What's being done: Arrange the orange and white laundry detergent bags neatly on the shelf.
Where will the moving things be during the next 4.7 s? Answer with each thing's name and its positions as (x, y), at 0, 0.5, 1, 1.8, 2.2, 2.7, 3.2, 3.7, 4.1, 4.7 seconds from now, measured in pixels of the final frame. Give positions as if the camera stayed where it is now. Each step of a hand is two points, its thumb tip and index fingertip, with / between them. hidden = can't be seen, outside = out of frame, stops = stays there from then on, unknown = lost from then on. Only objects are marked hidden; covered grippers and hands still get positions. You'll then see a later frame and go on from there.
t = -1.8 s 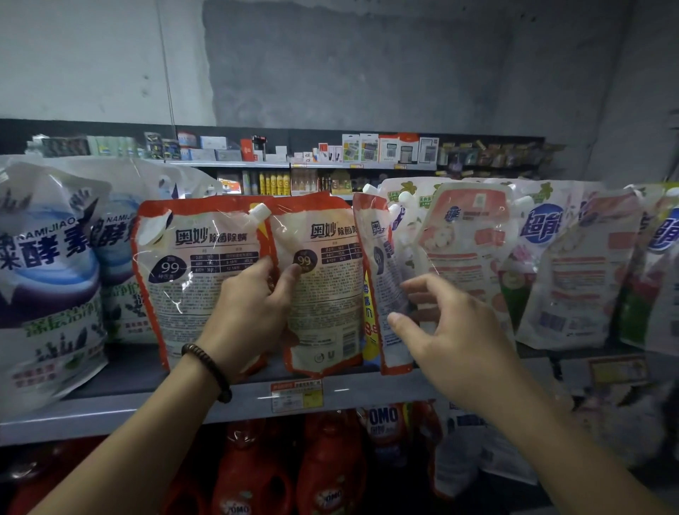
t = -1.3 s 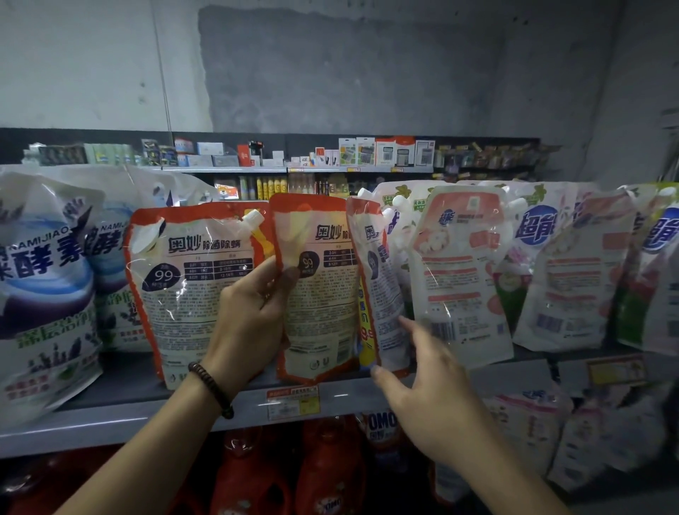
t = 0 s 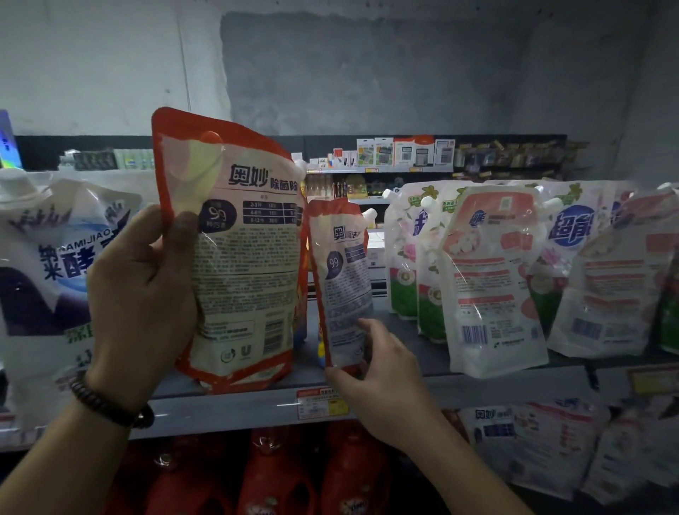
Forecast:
orange and white detergent bag: (238, 255) (287, 275) (346, 298) (441, 451) (437, 475) (428, 464) (423, 468) (425, 472) (428, 461) (429, 463)
orange and white detergent bag: (490, 437) (490, 437) (490, 437) (490, 437) (490, 437) (490, 437) (490, 437) (490, 437) (490, 437) (513, 453)
right hand: (323, 361)/(352, 312) (360, 329)/(366, 303) (446, 285)/(422, 279) (516, 414)/(508, 422) (496, 442)/(493, 447) (483, 446)/(491, 468) (478, 457)/(481, 474) (478, 467)/(473, 455) (512, 466)/(510, 461) (504, 426)/(503, 411)

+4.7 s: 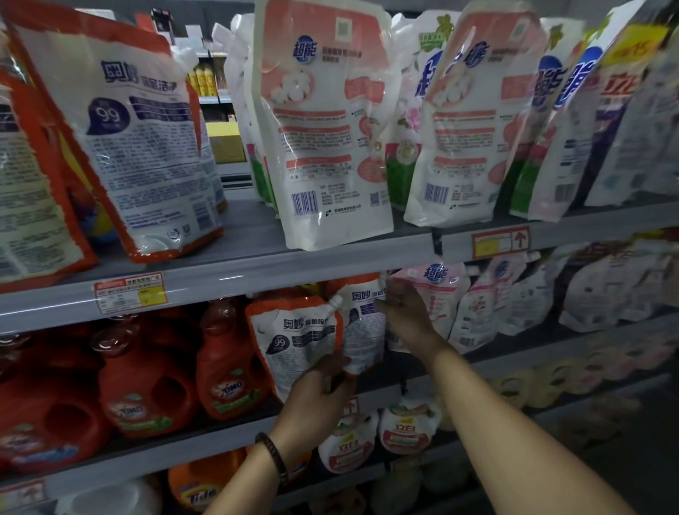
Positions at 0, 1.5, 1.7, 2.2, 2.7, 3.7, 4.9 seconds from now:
orange and white detergent bag: (362, 322) (378, 340) (384, 338) (401, 362) (309, 398) outside outside
left hand: (353, 371)/(353, 353) (376, 397)/(379, 389) (357, 395)/(363, 389) (353, 364)/(351, 353) (282, 373)/(298, 358) outside outside
right hand: (372, 302)/(375, 290) (396, 329)/(395, 323) (396, 322)/(407, 322) (423, 330)/(432, 325) (360, 348)/(369, 341) outside outside

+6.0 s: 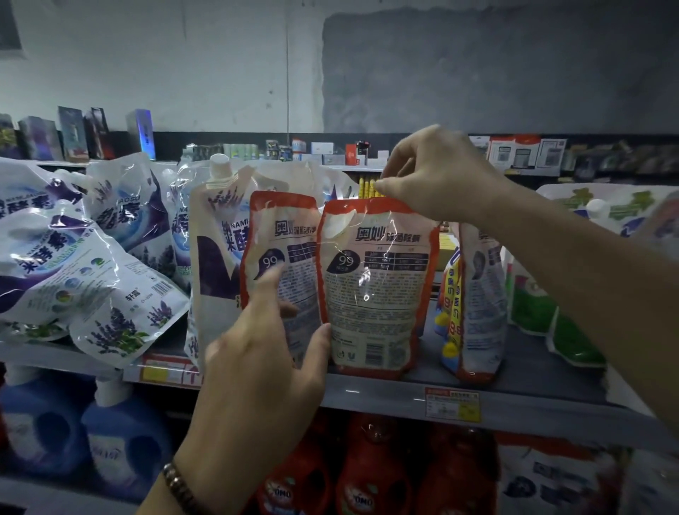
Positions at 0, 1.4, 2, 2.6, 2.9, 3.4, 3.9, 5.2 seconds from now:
orange and white detergent bag: (376, 287) (375, 273) (405, 328) (498, 393) (555, 434) outside outside outside
left hand: (333, 325)/(286, 254) (327, 332)/(314, 310) (345, 292)/(346, 281) (468, 327)/(457, 326) (528, 360)/(517, 361) (657, 460)/(656, 462) outside outside
right hand: (376, 183)/(383, 185) (393, 172)/(390, 170) (438, 224)/(435, 217) (567, 295)/(564, 284) (643, 341)/(639, 329) outside outside outside

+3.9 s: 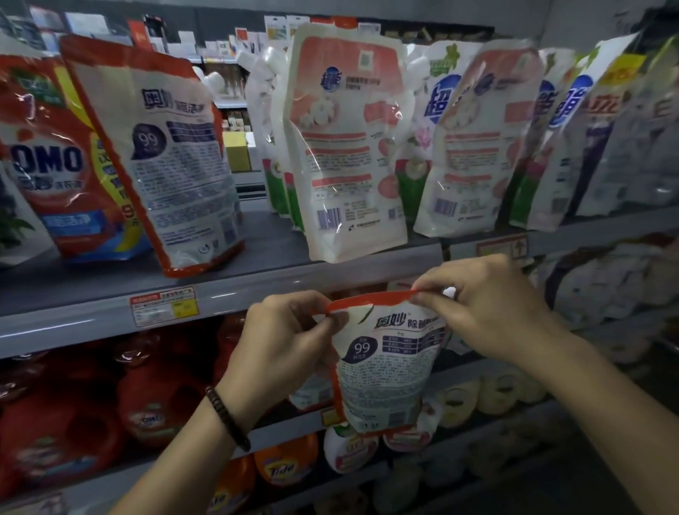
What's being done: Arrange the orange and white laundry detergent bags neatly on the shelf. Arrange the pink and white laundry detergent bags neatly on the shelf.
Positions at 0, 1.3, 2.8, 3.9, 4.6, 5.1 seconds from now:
orange and white detergent bag: (386, 361) (386, 346) (380, 333) stops
left hand: (342, 312)/(341, 327) (371, 331)/(372, 331) (432, 322)/(444, 318) (485, 297)/(475, 285) (492, 286)/(479, 288) (505, 281)/(494, 285)
right hand: (415, 293)/(410, 292) (409, 307)/(405, 312) (511, 309)/(510, 301) (576, 341)/(567, 333) (584, 342)/(576, 338) (577, 353)/(570, 346)

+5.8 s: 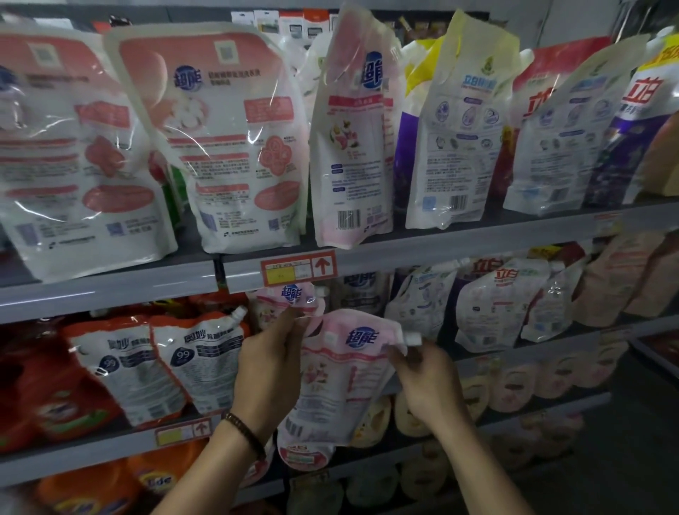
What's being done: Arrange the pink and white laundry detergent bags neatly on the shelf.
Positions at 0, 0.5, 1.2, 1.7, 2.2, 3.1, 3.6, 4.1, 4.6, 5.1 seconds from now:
pink and white detergent bag: (339, 377) (274, 363) outside outside outside outside outside outside outside outside
left hand: (300, 320)/(308, 330) (213, 304)/(236, 314) outside outside outside outside outside outside outside outside
right hand: (389, 345)/(388, 345) (338, 316)/(338, 317) (102, 189)/(99, 202) outside outside outside outside outside outside outside

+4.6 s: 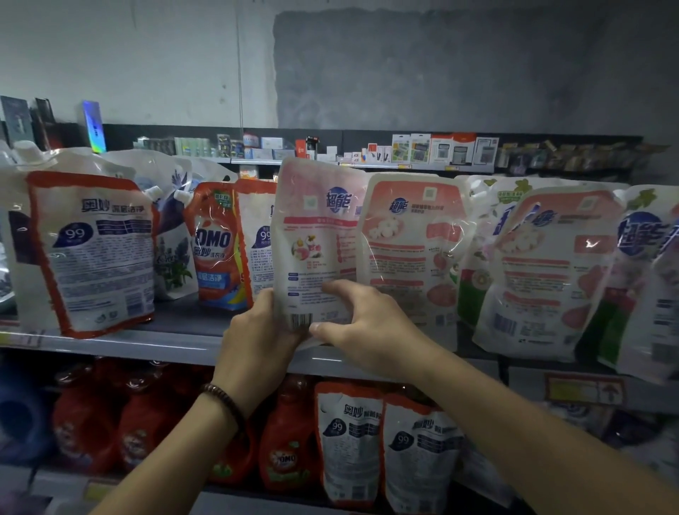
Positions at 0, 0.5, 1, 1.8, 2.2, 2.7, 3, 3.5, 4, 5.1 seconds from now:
pink and white detergent bag: (316, 246) (320, 253) (350, 239) (386, 261) stops
peach-pink and white detergent bag: (412, 255) (412, 255) (430, 260) (451, 252) (450, 257) (461, 254) (504, 257) (655, 387) outside outside
left hand: (318, 317)/(288, 307) (325, 332)/(289, 299) (361, 263)/(340, 235) (397, 202)/(388, 207) (382, 196)/(385, 204) (386, 170)/(384, 174) (408, 158)/(403, 163) (459, 249)/(462, 254) (530, 360)/(540, 363) (596, 444)/(630, 445)
right hand: (312, 320)/(323, 275) (334, 310)/(336, 279) (439, 207)/(439, 194) (474, 198)/(475, 193) (468, 204)/(471, 192) (484, 160)/(484, 171) (513, 147)/(518, 158) (602, 247)/(604, 253) outside outside

